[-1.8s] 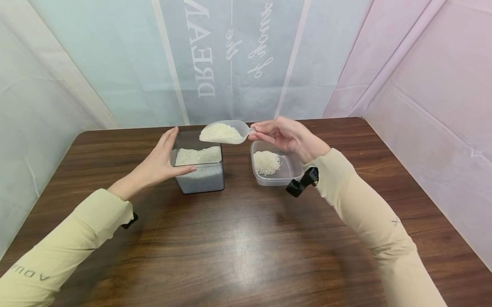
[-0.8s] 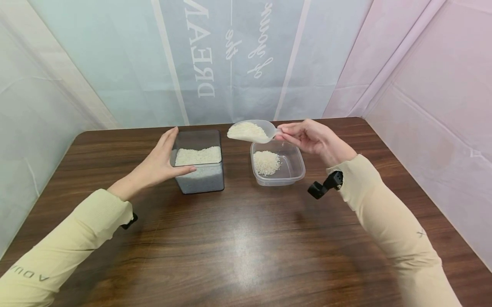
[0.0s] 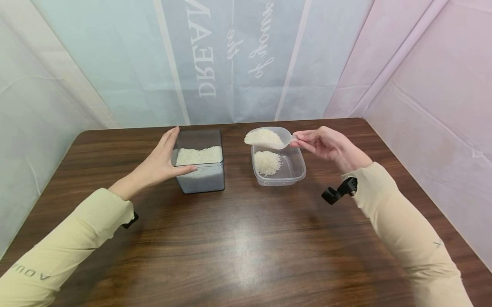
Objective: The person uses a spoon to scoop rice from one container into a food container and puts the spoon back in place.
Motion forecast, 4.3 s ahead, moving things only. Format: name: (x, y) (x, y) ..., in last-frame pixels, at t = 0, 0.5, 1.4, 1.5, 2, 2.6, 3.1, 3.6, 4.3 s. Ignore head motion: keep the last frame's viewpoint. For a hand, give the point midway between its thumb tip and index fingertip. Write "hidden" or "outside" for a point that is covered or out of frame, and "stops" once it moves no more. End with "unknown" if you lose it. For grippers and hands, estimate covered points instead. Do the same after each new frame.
translucent plastic scoop: (271, 137) (279, 144) (283, 160) (282, 161) (283, 165) (288, 165) (293, 161) (295, 159) (298, 155)
right hand: (301, 135) (310, 142) (311, 156) (311, 157) (309, 158) (312, 156) (317, 153) (317, 152) (319, 149)

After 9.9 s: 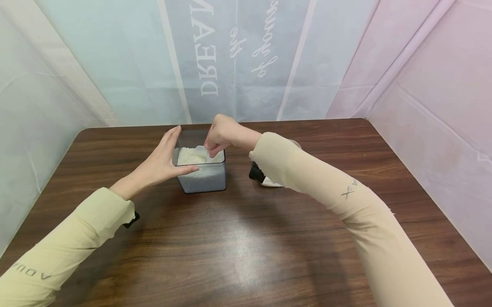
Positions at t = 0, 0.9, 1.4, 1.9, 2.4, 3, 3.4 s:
translucent plastic scoop: (201, 153) (198, 153) (196, 153) (197, 151) (200, 148) (200, 144) (204, 141)
right hand: (207, 148) (206, 147) (209, 143) (214, 139) (219, 137) (225, 134) (231, 131)

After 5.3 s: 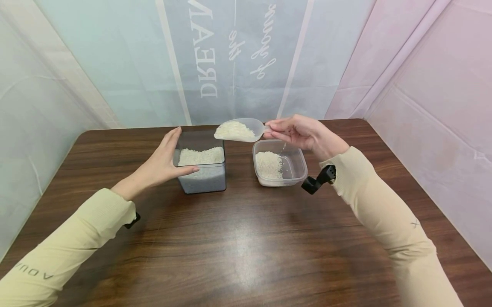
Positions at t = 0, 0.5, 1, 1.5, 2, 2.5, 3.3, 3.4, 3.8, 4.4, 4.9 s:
translucent plastic scoop: (242, 130) (256, 132) (270, 131) (283, 131) (294, 135) (301, 141) (305, 148) stops
right hand: (272, 125) (286, 128) (301, 129) (313, 130) (325, 136) (332, 142) (335, 148) (335, 149) (335, 149) (333, 147) (330, 147)

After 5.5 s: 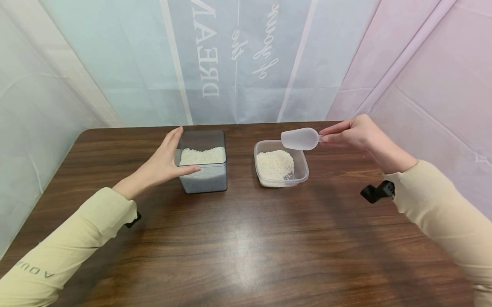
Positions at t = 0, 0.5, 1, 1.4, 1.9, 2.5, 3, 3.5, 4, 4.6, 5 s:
translucent plastic scoop: (301, 139) (289, 130) (270, 126) (253, 127) (239, 132) (227, 135) (221, 135) (217, 136) (213, 142) (213, 147) (213, 152)
right hand: (324, 137) (313, 127) (295, 121) (277, 122) (262, 125) (243, 127) (232, 124) (225, 123) (219, 126) (218, 129) (221, 138)

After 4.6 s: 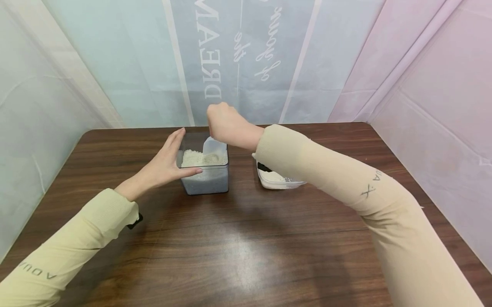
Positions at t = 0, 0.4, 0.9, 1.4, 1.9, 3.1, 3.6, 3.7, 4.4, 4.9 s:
translucent plastic scoop: (214, 148) (215, 154) (215, 155) (214, 157) (209, 159) (204, 156) (202, 155) (202, 154) (206, 149) (208, 145)
right hand: (220, 131) (223, 140) (220, 143) (218, 149) (216, 155) (216, 147) (219, 143) (220, 143) (230, 139) (237, 136)

